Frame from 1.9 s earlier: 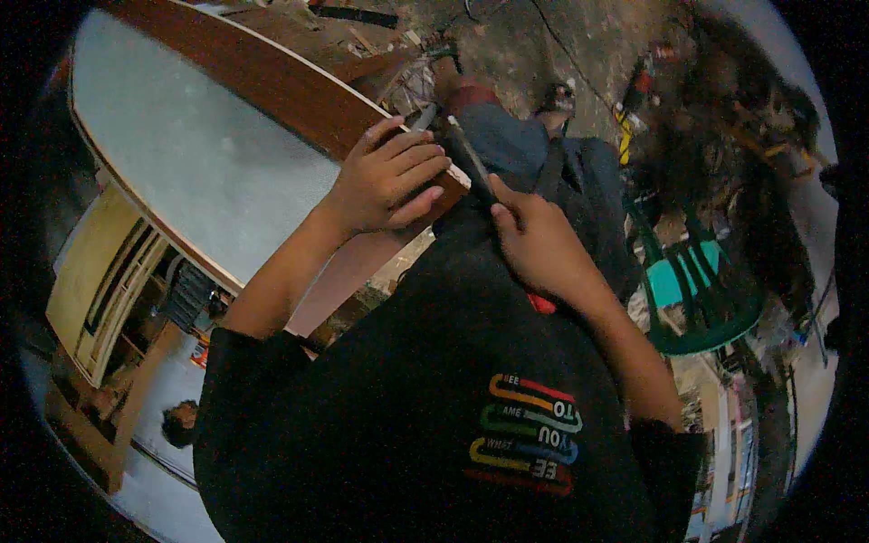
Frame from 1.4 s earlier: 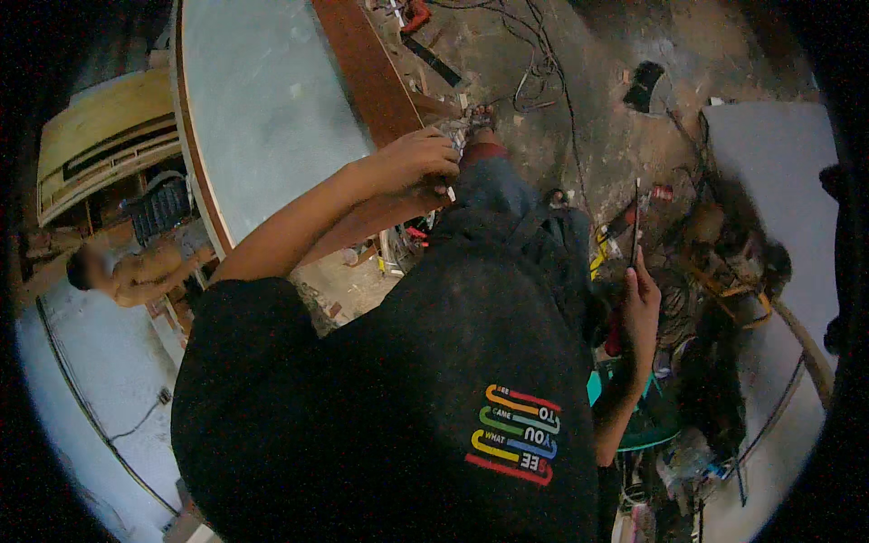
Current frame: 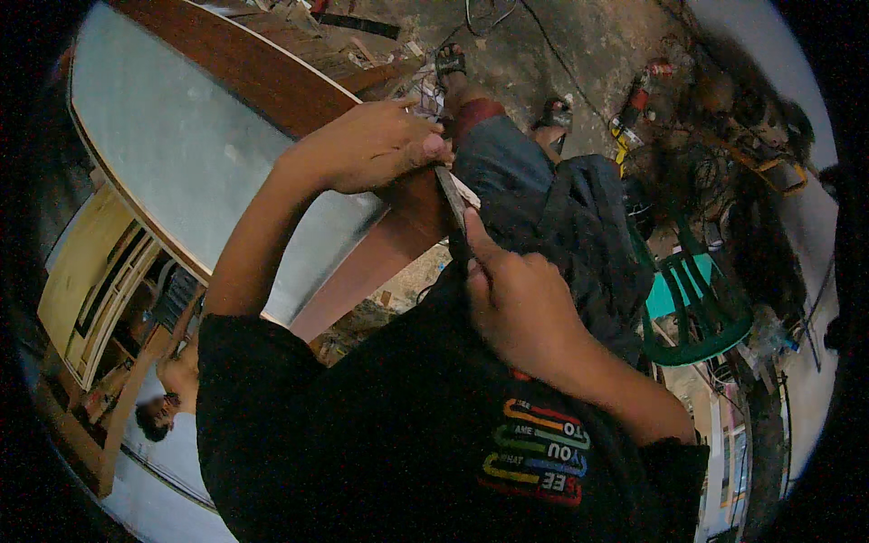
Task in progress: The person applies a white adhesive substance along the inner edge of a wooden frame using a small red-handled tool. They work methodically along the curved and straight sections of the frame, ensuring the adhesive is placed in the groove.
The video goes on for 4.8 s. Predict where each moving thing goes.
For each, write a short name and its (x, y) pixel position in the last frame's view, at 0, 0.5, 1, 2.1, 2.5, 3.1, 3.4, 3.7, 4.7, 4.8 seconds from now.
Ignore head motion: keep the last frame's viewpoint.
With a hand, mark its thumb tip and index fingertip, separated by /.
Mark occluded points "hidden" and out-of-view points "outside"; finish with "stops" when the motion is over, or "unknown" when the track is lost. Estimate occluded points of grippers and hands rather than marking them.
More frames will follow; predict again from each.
red-handled metal file: (464, 228) (450, 217) (453, 199) (478, 215) (538, 217) (652, 214) (675, 200) (679, 147) (241, 64) (267, 80)
left hand: (438, 147)/(441, 154) (470, 116)/(430, 148) (446, 116)/(431, 138) (474, 173)/(435, 161) (424, 192)/(446, 177) (438, 187)/(455, 170) (445, 194)/(464, 182) (464, 193)/(481, 183) (465, 172)/(474, 150) (463, 161)/(471, 144)
right hand: (477, 271)/(473, 221) (450, 259)/(459, 219) (460, 239)/(464, 202) (476, 247)/(479, 221) (540, 228)/(543, 201) (652, 224)/(655, 198) (676, 219)/(678, 189) (679, 168)/(672, 132) (276, 35)/(259, 28) (289, 51)/(272, 49)

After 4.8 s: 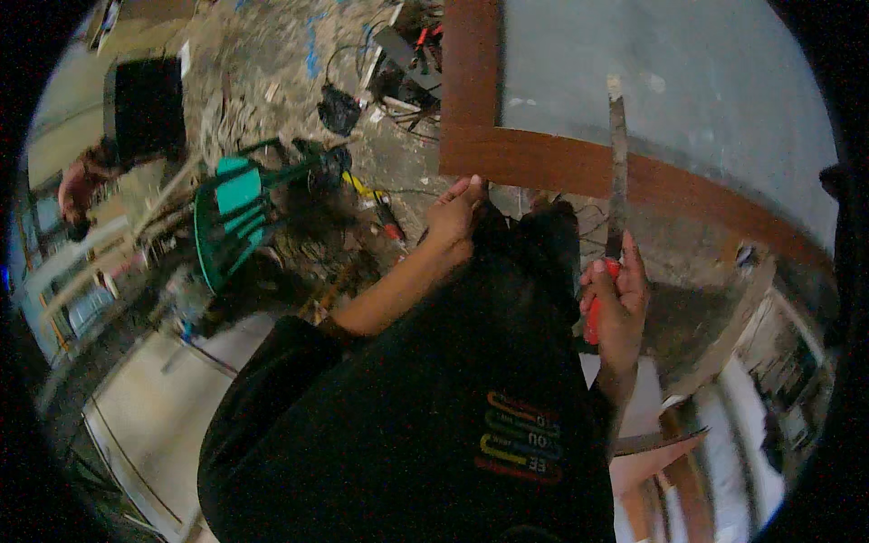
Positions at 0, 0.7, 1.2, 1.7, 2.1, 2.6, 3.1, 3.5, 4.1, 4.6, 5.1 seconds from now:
red-handled metal file: (616, 217) (608, 211) (578, 219) (534, 213) (534, 212) (639, 220) (663, 193) (649, 176) (600, 127) (605, 131) (607, 151)
left hand: (475, 176)/(477, 179) (456, 188)/(443, 173) (434, 218)/(446, 179) (442, 207)/(430, 169) (453, 192)/(432, 169) (471, 171)/(469, 173) (459, 169)/(453, 171) (467, 172)/(458, 171) (470, 164)/(471, 168) (498, 178)/(491, 172) (504, 161)/(508, 163)
right hand: (597, 261)/(622, 227) (632, 273)/(628, 217) (618, 256)/(607, 227) (570, 231)/(550, 211) (576, 230)/(550, 212) (692, 255)/(677, 229) (709, 240)/(690, 199) (693, 223)/(678, 179) (650, 210)/(648, 150) (642, 201)/(649, 147) (645, 217)/(645, 168)

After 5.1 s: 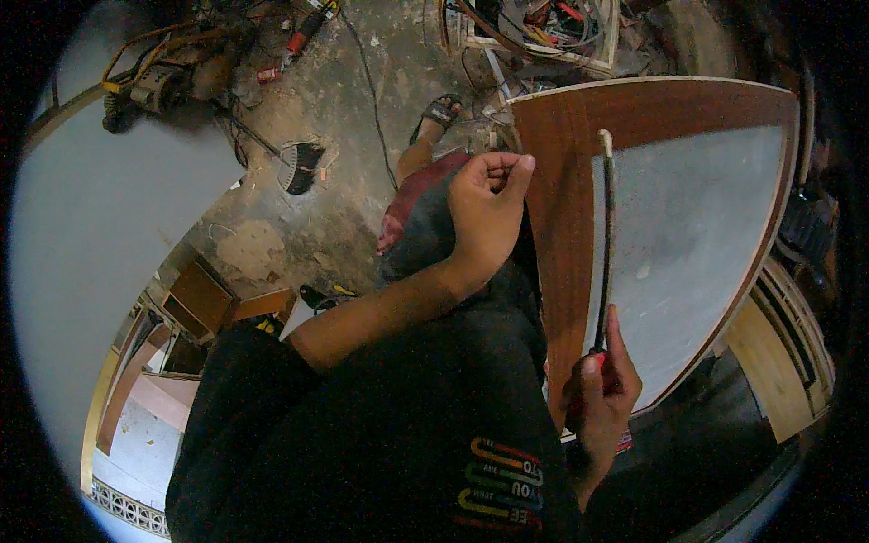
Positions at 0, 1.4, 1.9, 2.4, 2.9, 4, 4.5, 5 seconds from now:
red-handled metal file: (607, 278) (562, 259) (556, 225) (542, 234) (523, 224) (533, 226) (514, 241) (507, 224)
left hand: (527, 159)/(518, 159) (485, 119)/(485, 119) (482, 89)/(493, 35) (437, 68)/(490, 45) (436, 52)/(521, 60) (468, 45)/(530, 72) (430, 63)/(510, 85) (416, 81)/(490, 62)
right hand: (584, 354)/(604, 315) (562, 335)/(572, 293) (567, 258)/(558, 225) (562, 282)/(547, 250) (538, 253)/(529, 224) (546, 259)/(541, 226) (536, 269)/(527, 236) (524, 261)/(514, 232)

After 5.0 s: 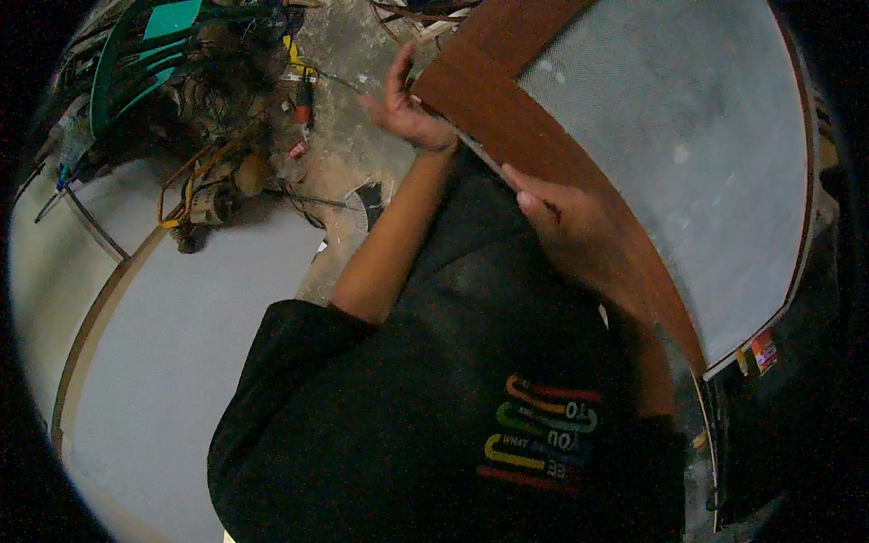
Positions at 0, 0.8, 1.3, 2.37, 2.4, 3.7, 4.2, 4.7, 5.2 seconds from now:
red-handled metal file: (500, 172) (514, 182) (507, 169) (525, 183) (524, 183) (551, 207) (561, 219) (574, 234) (578, 231)
left hand: (353, 106)/(409, 48) (381, 111)/(412, 60) (396, 102)/(420, 58) (426, 126)/(458, 76) (427, 128)/(459, 77) (454, 158)/(478, 100) (472, 160)/(495, 103) (485, 176)/(519, 116) (494, 181)/(524, 122)
right hand: (525, 199)/(512, 176) (542, 204)/(528, 182) (525, 189)/(513, 170) (545, 204)/(531, 181) (546, 206)/(532, 183) (568, 229)/(556, 208) (573, 236)/(564, 215) (583, 243)/(581, 240) (593, 246)/(589, 246)

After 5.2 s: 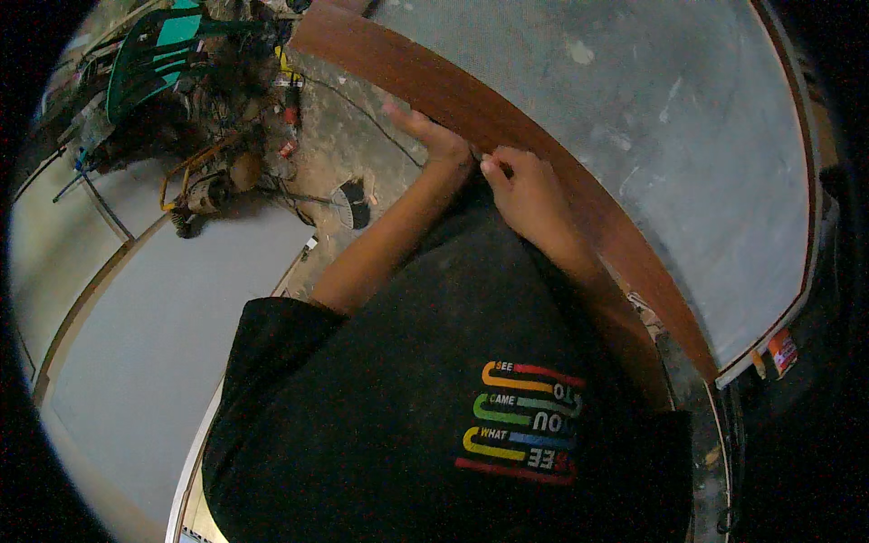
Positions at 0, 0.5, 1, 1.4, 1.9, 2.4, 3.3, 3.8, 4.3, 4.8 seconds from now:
red-handled metal file: (478, 157) (506, 180) (512, 186) (497, 201) (472, 169) (447, 136) (468, 148) (489, 173) (498, 174) (505, 189)
left hand: (376, 114)/(418, 67) (399, 121)/(438, 76) (417, 123)/(443, 81) (381, 118)/(411, 110) (342, 119)/(372, 103) (354, 96)/(384, 55) (373, 103)/(392, 58) (384, 117)/(416, 73) (395, 122)/(435, 80) (405, 130)/(445, 94)
right hand: (488, 166)/(492, 171) (508, 181)/(513, 184) (518, 193)/(520, 193) (515, 221)/(515, 210) (494, 193)/(499, 186) (450, 138)/(458, 139) (479, 154)/(487, 159) (495, 176)/(500, 176) (509, 188)/(514, 185) (517, 200)/(520, 199)

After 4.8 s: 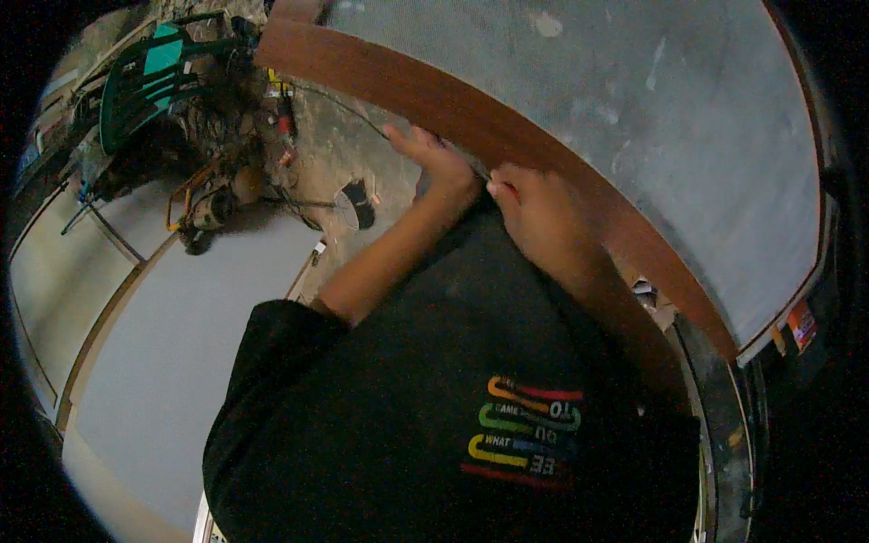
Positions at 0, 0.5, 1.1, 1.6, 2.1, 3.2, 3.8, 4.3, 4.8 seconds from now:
red-handled metal file: (485, 178) (495, 184) (511, 186) (520, 197) (543, 214) (555, 225) (566, 219) (584, 227) (582, 277)
left hand: (376, 129)/(417, 88) (398, 132)/(427, 98) (423, 132)/(455, 96) (435, 149)/(465, 113) (458, 162)/(479, 124) (479, 180)/(501, 142) (494, 179)/(518, 137) (519, 191)/(525, 148) (495, 178)/(498, 157)
right hand: (496, 189)/(502, 186) (508, 198)/(514, 196) (522, 194)/(526, 189) (535, 208)/(536, 204) (556, 227)/(558, 225) (571, 240)/(570, 235) (576, 225)/(577, 226) (591, 233)/(591, 230) (596, 292)/(593, 273)

